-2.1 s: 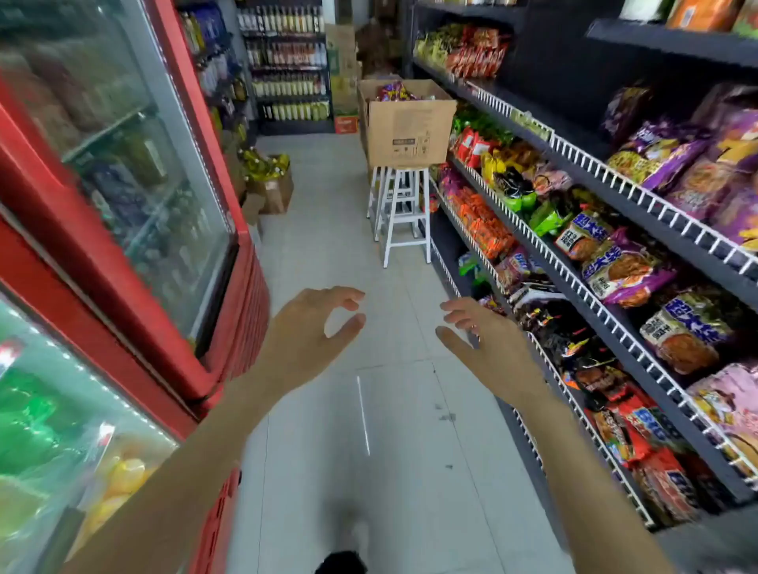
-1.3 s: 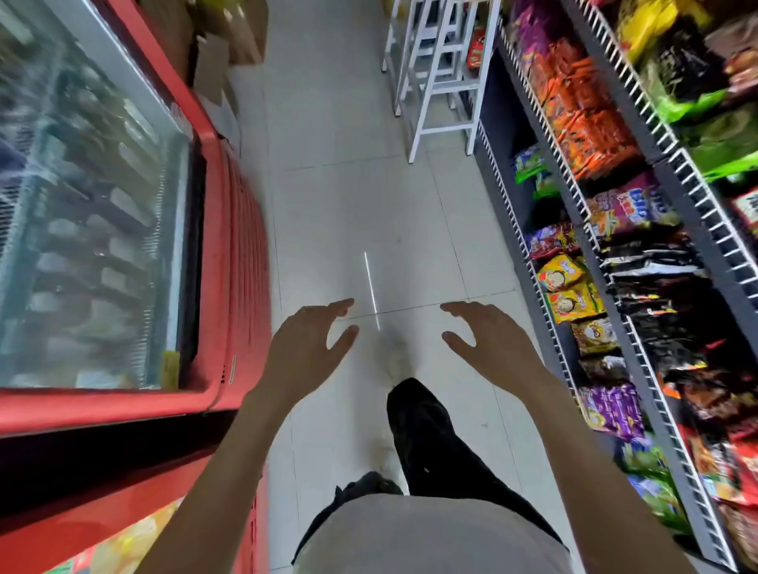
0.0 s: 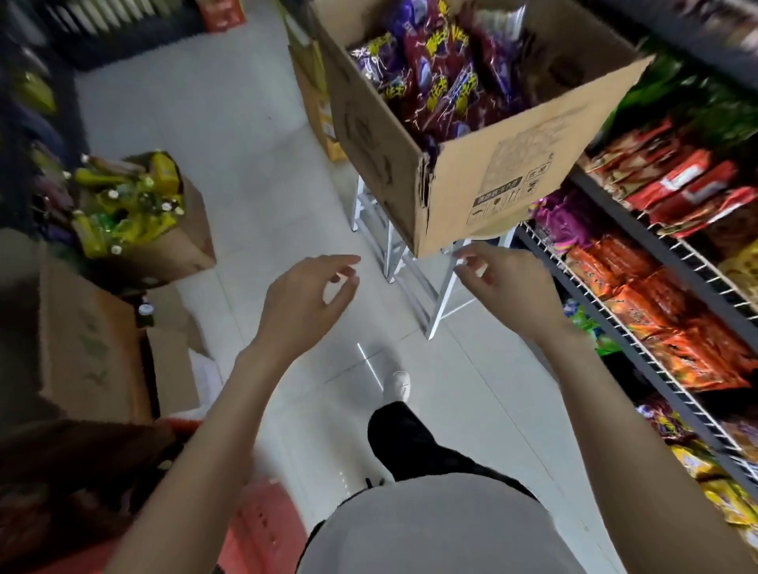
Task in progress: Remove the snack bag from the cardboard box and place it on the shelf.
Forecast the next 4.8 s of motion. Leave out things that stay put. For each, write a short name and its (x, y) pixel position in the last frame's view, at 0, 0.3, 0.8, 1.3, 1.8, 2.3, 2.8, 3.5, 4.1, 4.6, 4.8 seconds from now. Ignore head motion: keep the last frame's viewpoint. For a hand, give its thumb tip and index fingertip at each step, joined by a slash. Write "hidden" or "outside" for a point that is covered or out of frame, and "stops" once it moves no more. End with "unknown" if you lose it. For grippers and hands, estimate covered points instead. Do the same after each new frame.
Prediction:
red and purple snack bag: (436, 53) (436, 53) (436, 53) (449, 42) outside outside outside outside outside outside outside
red and purple snack bag: (459, 104) (459, 104) (459, 104) (466, 105) outside outside outside outside outside outside outside
left hand: (355, 276)/(357, 259) (403, 125)/(410, 113) (432, 59)/(424, 19) (446, 45)/(453, 3) outside outside outside outside outside outside outside
right hand: (460, 264)/(454, 255) (493, 125)/(490, 116) (466, 116)/(464, 62) (471, 105)/(473, 76) outside outside outside unknown

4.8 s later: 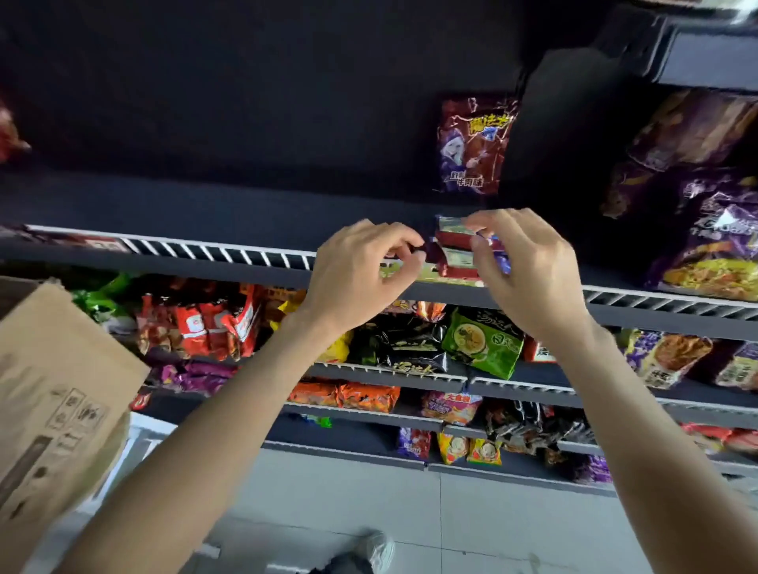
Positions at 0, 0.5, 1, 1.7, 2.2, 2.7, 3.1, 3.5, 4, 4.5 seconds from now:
red and purple snack bag: outside outside outside outside outside outside outside (146, 274) (326, 175) (454, 154)
red and purple snack bag: hidden hidden outside outside outside outside outside (254, 291) (463, 181) (465, 209)
left hand: (423, 250)/(420, 242) outside outside outside outside outside outside (124, 292)/(65, 250) (301, 171)/(288, 131) (434, 159)/(444, 135)
right hand: (480, 232)/(472, 220) (140, 367)/(134, 355) outside outside outside outside (29, 245)/(30, 241) (291, 258)/(293, 256) (498, 188)/(487, 165) (486, 222)/(474, 212)

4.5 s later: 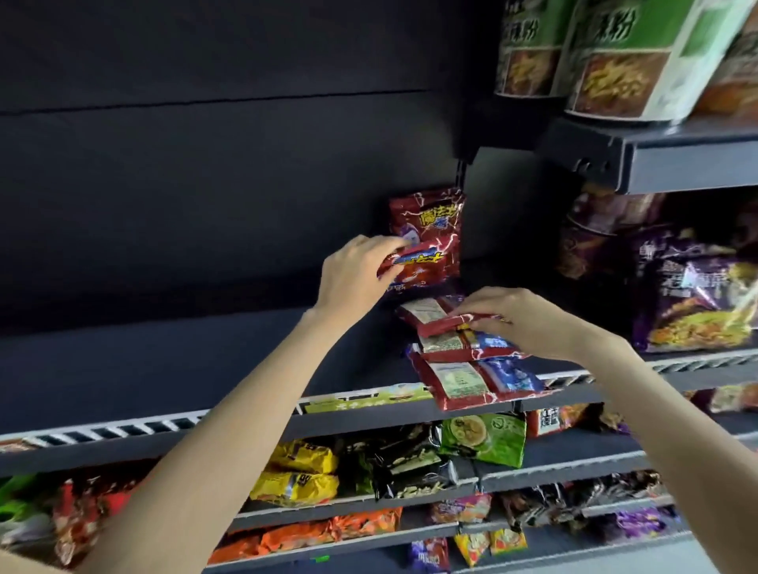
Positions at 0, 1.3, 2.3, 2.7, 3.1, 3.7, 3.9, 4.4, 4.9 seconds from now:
red and purple snack bag: (420, 260) (431, 296) stops
red and purple snack bag: outside outside outside outside outside outside outside outside (251, 318)
red and purple snack bag: outside outside outside outside outside outside outside (143, 371) (415, 261)
left hand: (399, 267)/(404, 241) (55, 564)/(64, 570) outside outside outside outside outside outside (229, 313)/(196, 302)
right hand: (470, 324)/(453, 312) (166, 482)/(161, 470) outside outside outside outside outside (193, 360)/(190, 348) (458, 259)/(436, 232)

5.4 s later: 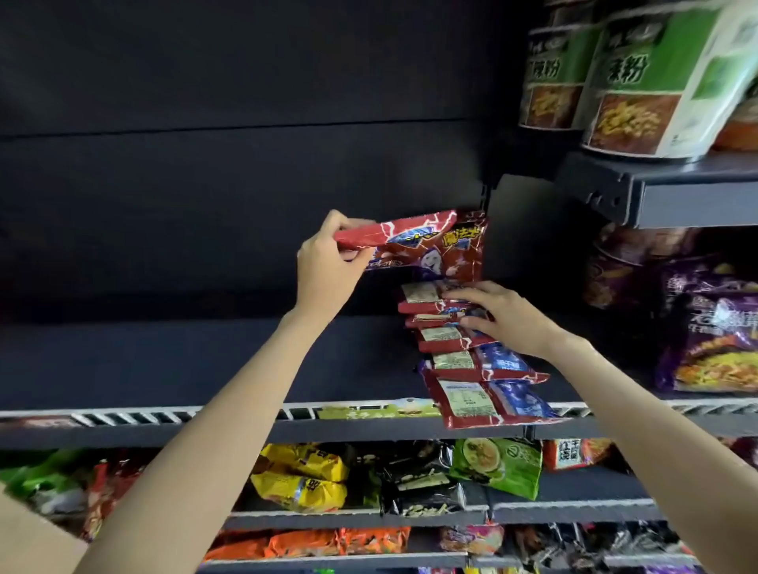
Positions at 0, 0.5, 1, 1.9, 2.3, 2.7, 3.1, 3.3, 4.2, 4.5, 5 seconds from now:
red and purple snack bag: (397, 240) (459, 264) (440, 263) stops
red and purple snack bag: (438, 298) (463, 292) (454, 298) stops
red and purple snack bag: outside outside outside outside outside outside outside outside outside (1, 430) (284, 317)
red and purple snack bag: hidden hidden hidden hidden outside outside outside outside outside (209, 367) (344, 387)
left hand: (375, 246)/(362, 232) (431, 260)/(439, 266) (405, 271)/(407, 250) outside outside outside outside outside outside outside (257, 326)/(234, 293)
right hand: (461, 318)/(445, 291) (484, 300)/(475, 271) (463, 295)/(457, 277) outside outside outside outside outside outside (243, 352)/(258, 330) (401, 388)/(361, 374)

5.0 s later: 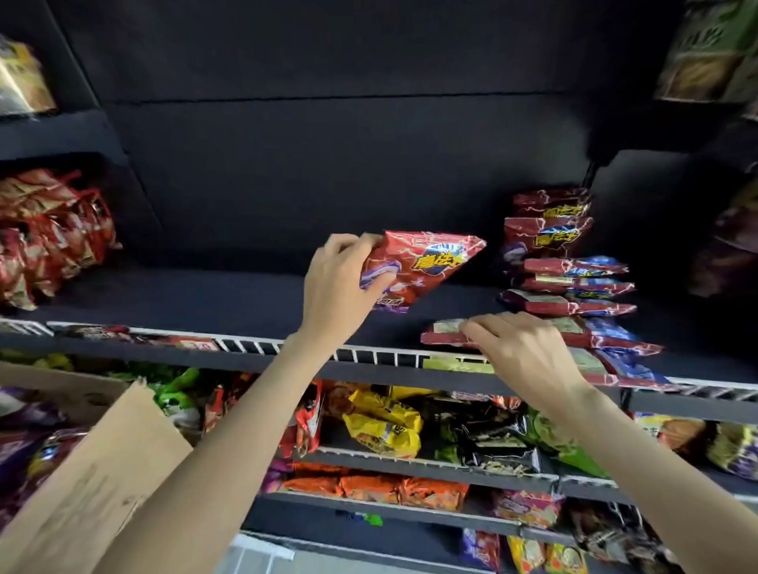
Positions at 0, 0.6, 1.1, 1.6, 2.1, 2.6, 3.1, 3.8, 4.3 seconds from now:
red and purple snack bag: (417, 266) (473, 321) (476, 318) (457, 317) stops
red and purple snack bag: (464, 335) (465, 352) (475, 349) stops
red and purple snack bag: hidden hidden hidden hidden outside outside (49, 453) outside (92, 362)
left hand: (389, 274)/(370, 243) (448, 323)/(458, 309) (458, 326)/(471, 306) (263, 370)/(268, 379) outside outside outside outside outside
right hand: (510, 344)/(475, 326) (473, 369)/(472, 346) (478, 367)/(482, 335) (309, 357)/(314, 357) (3, 426)/outside outside outside outside (70, 354)/(81, 346)

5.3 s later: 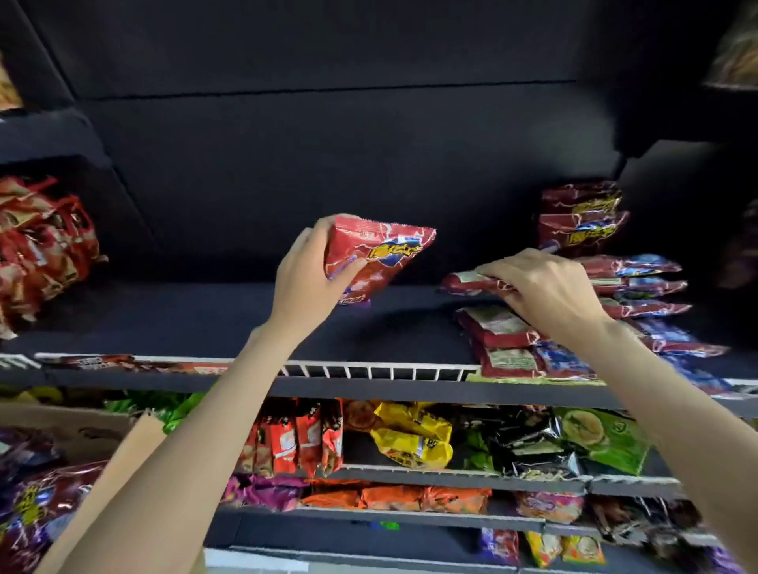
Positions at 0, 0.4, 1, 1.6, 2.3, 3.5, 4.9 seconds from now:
red and purple snack bag: (373, 254) (477, 248) (494, 282) stops
red and purple snack bag: (483, 283) (490, 300) (502, 303) stops
red and purple snack bag: outside outside outside outside outside outside (359, 233)
red and purple snack bag: (97, 504) (97, 504) (97, 504) (97, 504) (97, 504) (5, 458) (480, 229)
left hand: (363, 257)/(343, 219) (457, 251)/(453, 230) (476, 276)/(490, 266) (235, 444)/(245, 441) outside outside (350, 214)/(335, 196)
right hand: (510, 295)/(486, 270) (496, 311)/(484, 287) (519, 279)/(506, 276) (306, 411)/(308, 411) outside outside (487, 227)/(485, 209)

